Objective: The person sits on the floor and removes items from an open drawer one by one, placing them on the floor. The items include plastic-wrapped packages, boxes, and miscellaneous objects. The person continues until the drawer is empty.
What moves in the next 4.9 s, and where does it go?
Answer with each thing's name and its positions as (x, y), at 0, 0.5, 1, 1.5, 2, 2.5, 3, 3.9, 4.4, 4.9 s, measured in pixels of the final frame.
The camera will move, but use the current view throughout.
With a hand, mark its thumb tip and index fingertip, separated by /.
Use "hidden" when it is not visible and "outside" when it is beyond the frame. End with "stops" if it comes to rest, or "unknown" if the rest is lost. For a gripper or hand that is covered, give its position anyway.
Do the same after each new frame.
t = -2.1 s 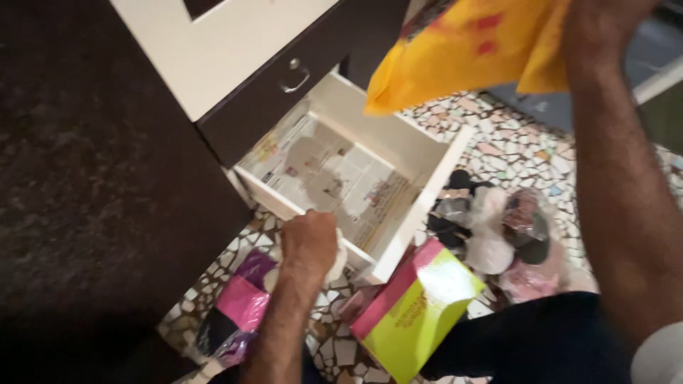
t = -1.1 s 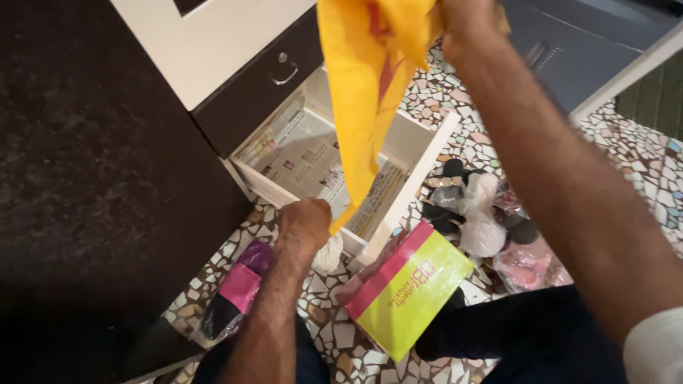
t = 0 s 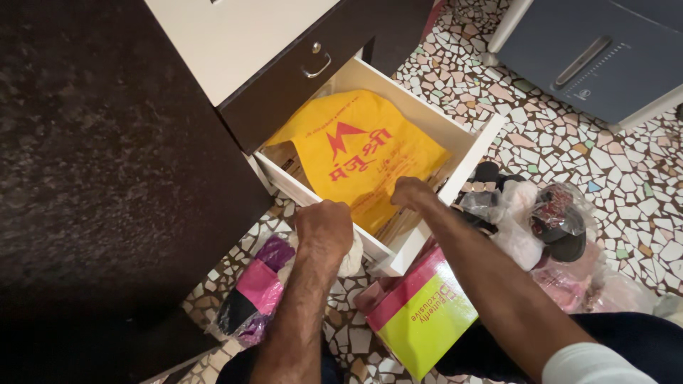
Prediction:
yellow printed carry bag: (357, 155) (351, 160) (351, 166) (351, 165) (336, 154) (336, 154) (336, 154) (361, 164) (358, 180) (355, 180)
white cleaning cloth: (350, 254) (356, 253) (293, 262) (353, 222) (363, 158) (436, 198) (420, 228) (408, 198) stops
left hand: (340, 224)/(339, 224) (344, 229)/(343, 229) (345, 233)/(343, 232) (342, 214)/(341, 214) (365, 175)/(356, 126) (379, 208)/(361, 179) (415, 267)/(390, 234) (338, 177)/(329, 168) (292, 153)/(284, 148) (294, 150)/(284, 142)
right hand: (399, 196)/(400, 192) (370, 228)/(350, 205) (369, 236)/(358, 225) (339, 212)/(332, 202) (385, 156)/(368, 137) (439, 188)/(434, 156) (425, 243)/(411, 221) (416, 211)/(404, 196) (418, 224)/(404, 194) (420, 213)/(405, 192)

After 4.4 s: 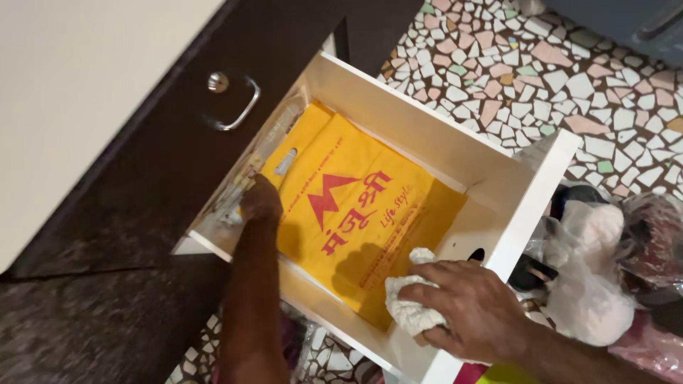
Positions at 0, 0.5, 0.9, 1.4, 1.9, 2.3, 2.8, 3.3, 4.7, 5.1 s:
yellow printed carry bag: (352, 208) (347, 210) (336, 203) stops
white cleaning cloth: (414, 299) (413, 295) (412, 298) (293, 312) (335, 314) (408, 326) (416, 302) (498, 203) (331, 289) (409, 337)
left hand: (267, 187)/(257, 181) (268, 186)/(255, 177) (330, 289)/(325, 290) outside outside outside/(405, 368) outside outside (313, 381)/(300, 348) (339, 377)/(331, 356)
right hand: (425, 336)/(402, 290) (426, 317)/(403, 284) (421, 310)/(404, 282) (300, 330)/(283, 295) (351, 310)/(324, 299) (445, 369)/(402, 334) (447, 325)/(413, 313) (483, 217)/(505, 193) (347, 347)/(331, 321) (466, 357)/(443, 322)

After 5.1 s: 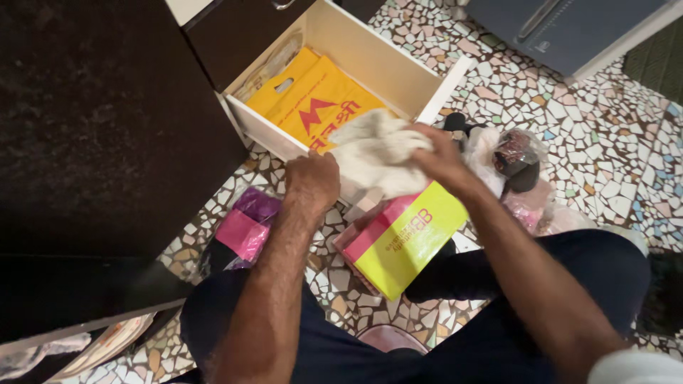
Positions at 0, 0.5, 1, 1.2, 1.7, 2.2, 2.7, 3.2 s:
white cleaning cloth: (379, 153) (412, 222) (392, 236) (434, 198) (442, 224) (406, 217) (408, 212) (435, 211)
left hand: (330, 175)/(325, 167) (370, 260)/(363, 249) (378, 282)/(360, 248) (376, 281)/(359, 246) (367, 257)/(361, 257) (363, 256)/(351, 250) stops
right hand: (414, 159)/(401, 141) (398, 263)/(393, 230) (392, 264)/(381, 241) (415, 212)/(417, 191) (443, 214)/(456, 193) (402, 255)/(395, 228) (390, 251)/(389, 221) (407, 236)/(410, 210)

